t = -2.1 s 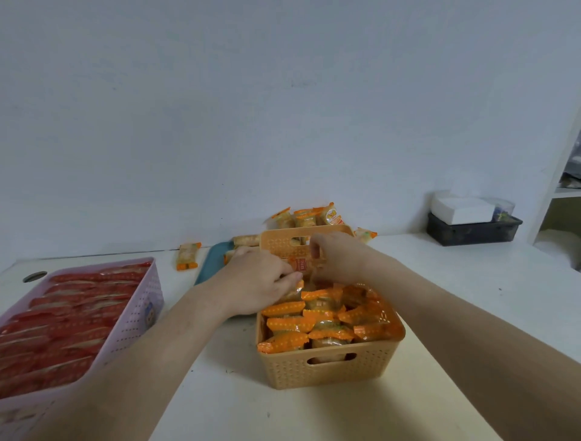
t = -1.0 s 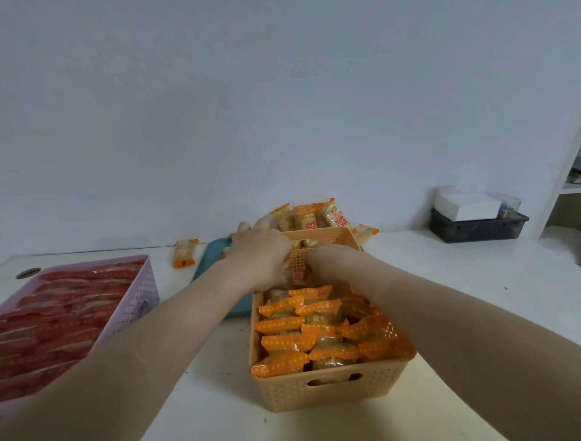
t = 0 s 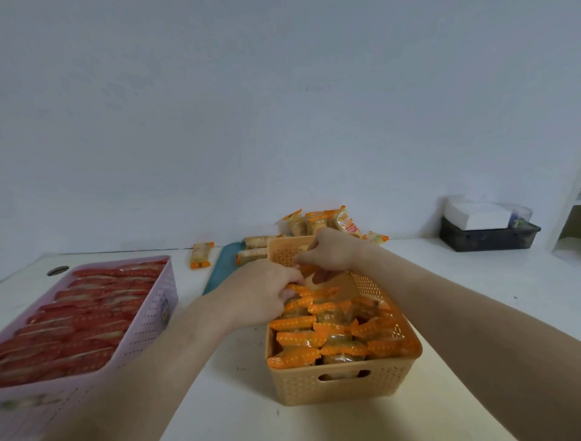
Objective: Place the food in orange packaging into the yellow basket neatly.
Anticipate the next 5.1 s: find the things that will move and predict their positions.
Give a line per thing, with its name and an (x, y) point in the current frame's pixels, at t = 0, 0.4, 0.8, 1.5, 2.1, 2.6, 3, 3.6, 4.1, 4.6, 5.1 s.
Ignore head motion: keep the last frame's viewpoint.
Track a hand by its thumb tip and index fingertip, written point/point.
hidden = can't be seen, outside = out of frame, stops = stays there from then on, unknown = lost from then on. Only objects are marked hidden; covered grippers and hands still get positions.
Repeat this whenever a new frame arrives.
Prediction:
bunch of orange snack packets: (320, 224) (320, 224) (320, 224) (315, 226) (327, 182) (337, 242) (322, 266) (316, 280) (326, 278) (334, 274) (328, 275)
left hand: (299, 289)/(308, 287) (285, 279)/(302, 274) (273, 210)/(264, 203) (319, 249)/(320, 219) (325, 199)/(330, 167) (340, 238)/(344, 211) (314, 274)/(313, 266) (305, 277)/(305, 272) (322, 283)/(319, 276) (342, 299)/(335, 287) (347, 295)/(315, 302)
right hand: (294, 260)/(306, 272) (281, 259)/(286, 278) (370, 202)/(384, 199) (314, 239)/(319, 220) (321, 174)/(318, 172) (327, 229)/(337, 212) (328, 277)/(318, 254) (319, 290)/(296, 271) (331, 282)/(341, 274) (339, 276)/(326, 253) (327, 276)/(317, 253)

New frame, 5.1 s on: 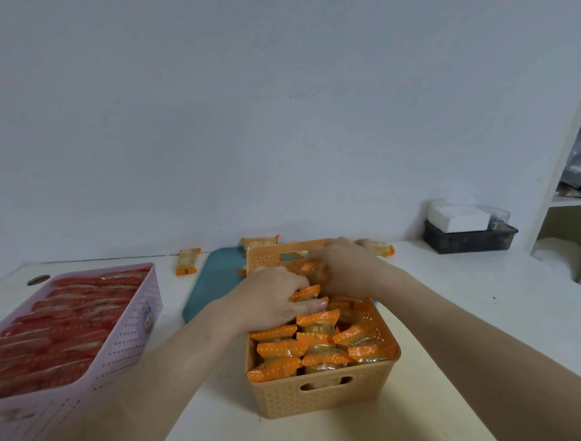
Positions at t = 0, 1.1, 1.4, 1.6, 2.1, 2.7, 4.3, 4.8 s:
bunch of orange snack packets: (310, 280) (328, 305) (311, 287) (305, 276) (302, 285) (300, 283) (311, 300) (311, 300)
left hand: (328, 300)/(298, 308) (329, 335)/(322, 272) (302, 254)/(304, 241) (284, 274)/(285, 273) (291, 274)/(288, 274) (297, 271)/(298, 268) (264, 228)/(273, 218) unknown
right hand: (310, 281)/(301, 258) (344, 315)/(326, 298) (322, 277)/(311, 264) (311, 269)/(288, 256) (307, 281)/(282, 269) (314, 278)/(299, 271) (345, 245)/(335, 237) (352, 265)/(368, 238)

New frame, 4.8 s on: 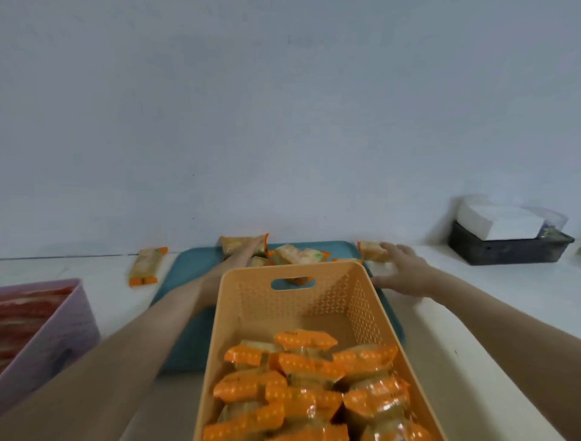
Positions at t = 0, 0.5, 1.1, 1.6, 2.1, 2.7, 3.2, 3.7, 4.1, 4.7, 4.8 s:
orange snack packet: (373, 252) (364, 236) (331, 223) (332, 276) (342, 309) (342, 309) (342, 309) (342, 309) hidden hidden hidden
handful of orange snack packets: (295, 256) (304, 258) (274, 222) (290, 274) (289, 313) (289, 313) (289, 313) (289, 313) hidden hidden hidden
orange snack packet: (147, 266) (147, 266) (147, 266) (147, 266) (147, 266) (189, 250) (246, 229) (246, 306) (309, 314) (315, 299) (317, 300)
orange snack packet: (241, 245) (241, 245) (241, 245) (241, 245) (241, 245) (258, 254) (262, 194) (320, 270) (371, 325) (366, 320) (359, 325)
right hand: (362, 278)/(382, 242) (358, 237)/(376, 222) (319, 229)/(323, 208) (309, 229)/(319, 196) (273, 223)/(276, 204) (267, 269)/(265, 254) (262, 213)/(268, 214) (320, 256)/(312, 249) (352, 296)/(371, 315) (370, 308)/(349, 288) (346, 327)/(353, 318)

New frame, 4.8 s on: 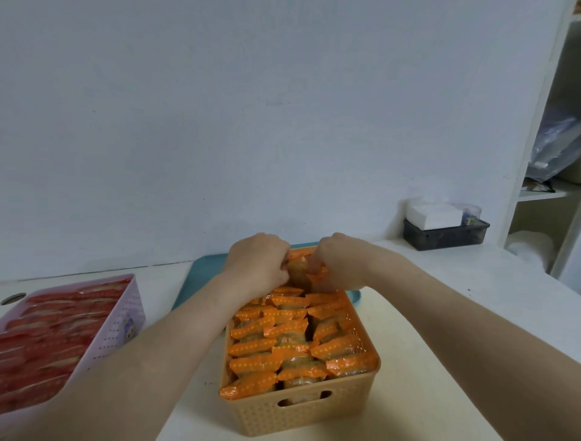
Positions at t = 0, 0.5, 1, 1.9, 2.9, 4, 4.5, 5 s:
orange snack packet: (294, 268) hidden hidden (267, 265) hidden (260, 268) (261, 287) (261, 287)
orange snack packet: (318, 276) (307, 274) (296, 272) (287, 273) (294, 290) (294, 290) (294, 290) hidden
left hand: (285, 264)/(284, 266) (301, 271)/(309, 266) (288, 274)/(282, 272) (266, 241)/(269, 246) (271, 233)/(264, 238) (278, 270)/(255, 268) (270, 260)/(269, 224) (259, 265)/(255, 251)
right hand: (311, 280)/(317, 277) (311, 269)/(315, 271) (293, 259)/(277, 251) (279, 267)/(285, 262) (253, 264)/(256, 233) (279, 255)/(289, 224) (253, 253)/(268, 236) (278, 269)/(269, 260)

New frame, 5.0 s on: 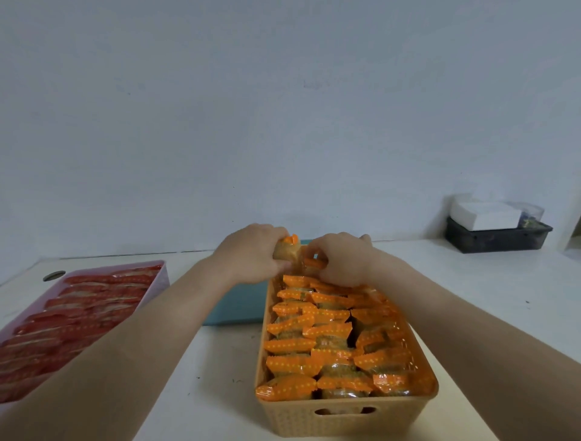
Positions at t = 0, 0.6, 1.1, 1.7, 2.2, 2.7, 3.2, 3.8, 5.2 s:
yellow perforated basket: (341, 346) (341, 346) (341, 346) (341, 346) (341, 346) (341, 346) (341, 346) (341, 346) (345, 259)
left hand: (293, 260)/(288, 245) (292, 265)/(305, 257) (337, 279)/(332, 282) (319, 253)/(324, 260) (328, 254)/(335, 256) (341, 280)/(336, 262) (325, 266)/(330, 261) (324, 298)/(313, 259) (303, 243)/(322, 254)
right hand: (313, 265)/(303, 255) (318, 267)/(313, 257) (351, 268)/(344, 261) (337, 244)/(343, 245) (336, 223)/(345, 227) (346, 253)/(336, 246) (362, 260)/(337, 250) (328, 285)/(342, 252) (391, 248)/(371, 253)

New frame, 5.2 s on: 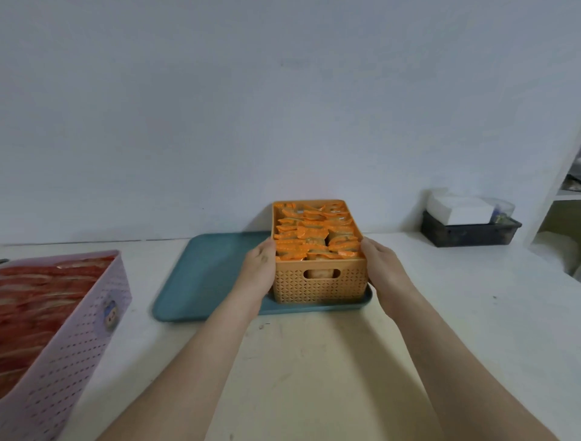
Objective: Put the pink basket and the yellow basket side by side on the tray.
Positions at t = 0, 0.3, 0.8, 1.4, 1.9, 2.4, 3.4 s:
pink basket of red packets: (47, 332) (47, 332) (47, 332) (59, 337) (132, 264) (222, 253) (223, 256)
left hand: (273, 235)/(293, 247) (275, 238)/(294, 249) (250, 245)/(257, 230) outside (23, 279)/(26, 246) (166, 244)/(173, 229) (226, 263)/(202, 236)
right hand: (365, 242)/(344, 247) (364, 240)/(348, 240) (286, 232)/(278, 225) (6, 355)/(41, 350) (105, 269)/(113, 263) (206, 248)/(212, 244) (297, 263)/(318, 233)

